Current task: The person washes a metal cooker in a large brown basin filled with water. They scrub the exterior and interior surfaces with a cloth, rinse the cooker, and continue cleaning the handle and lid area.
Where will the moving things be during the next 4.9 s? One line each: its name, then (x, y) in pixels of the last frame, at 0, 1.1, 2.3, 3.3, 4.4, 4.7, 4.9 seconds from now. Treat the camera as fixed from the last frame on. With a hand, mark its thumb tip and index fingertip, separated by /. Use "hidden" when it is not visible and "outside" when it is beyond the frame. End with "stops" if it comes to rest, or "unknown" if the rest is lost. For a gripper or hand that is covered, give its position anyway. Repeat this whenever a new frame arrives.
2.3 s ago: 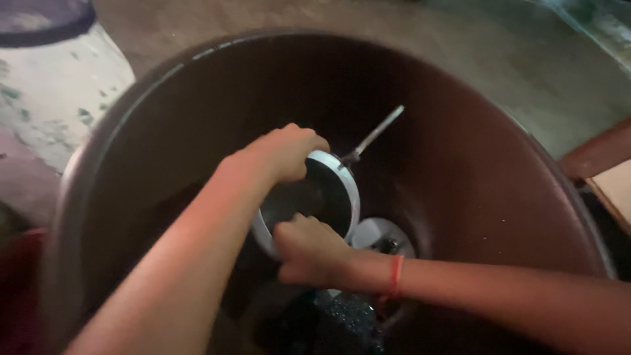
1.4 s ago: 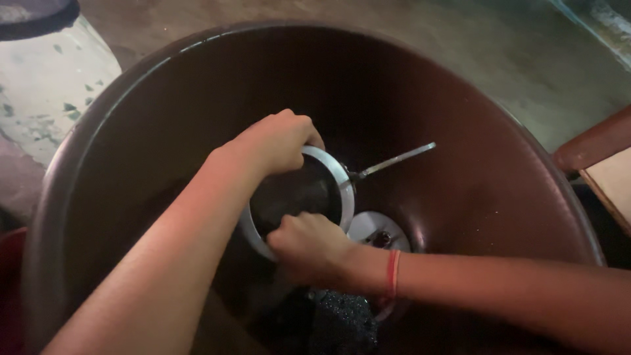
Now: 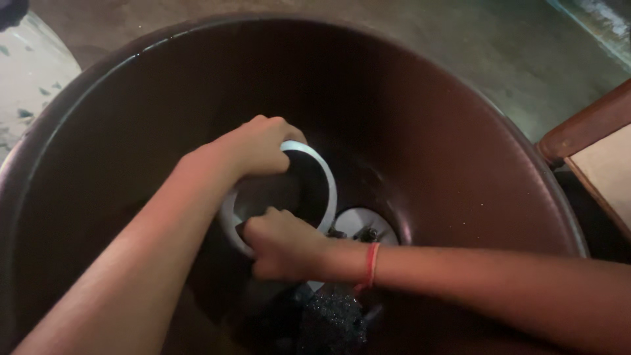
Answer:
metal pressure cooker pot with handle: (279, 199) (294, 184) (290, 191) (307, 182) (316, 190) stops
small dark scrubbing cloth: (244, 232) (265, 216) hidden (274, 209) hidden hidden hidden
left hand: (273, 161)/(307, 148) (267, 157)/(300, 124) (269, 156)/(306, 135) (273, 154)/(312, 121) (292, 157)/(337, 129) (277, 165)/(312, 133) (287, 161)/(317, 135)
right hand: (265, 260)/(268, 257) (272, 248)/(288, 242) (270, 253)/(288, 243) (273, 236)/(275, 215) (300, 257)/(305, 241) (289, 242)/(293, 234) (279, 234)/(286, 230)

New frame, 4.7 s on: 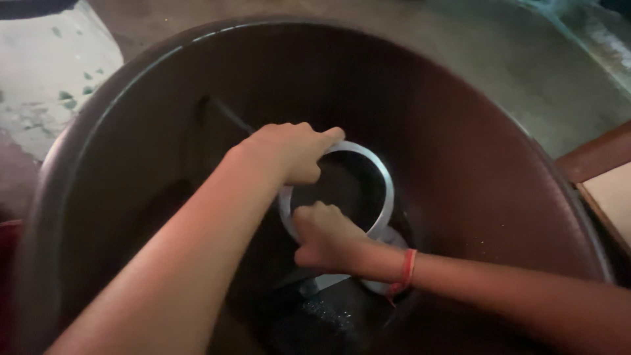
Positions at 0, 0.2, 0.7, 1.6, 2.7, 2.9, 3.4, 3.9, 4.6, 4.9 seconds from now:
metal pressure cooker pot with handle: (336, 194) (334, 193) (313, 197) (306, 192) (295, 196) (301, 200) stops
small dark scrubbing cloth: hidden hidden hidden hidden (271, 224) (265, 236) hidden hidden (265, 237) (268, 239)
left hand: (301, 169)/(337, 140) (310, 165)/(341, 142) (305, 157)/(341, 147) (296, 145)/(336, 124) (303, 150)/(338, 125) (291, 156)/(322, 141) (291, 160)/(322, 150) (286, 160)/(314, 146) (302, 163)/(333, 154) (295, 162)/(329, 152)
right hand: (304, 246)/(309, 238) (295, 237)/(302, 234) (295, 252)/(307, 247) (311, 251)/(307, 245) (278, 255)/(282, 233) (285, 267)/(279, 252) (299, 267)/(304, 265) (295, 275)/(302, 267) (283, 271)/(295, 267) (297, 269)/(311, 264)

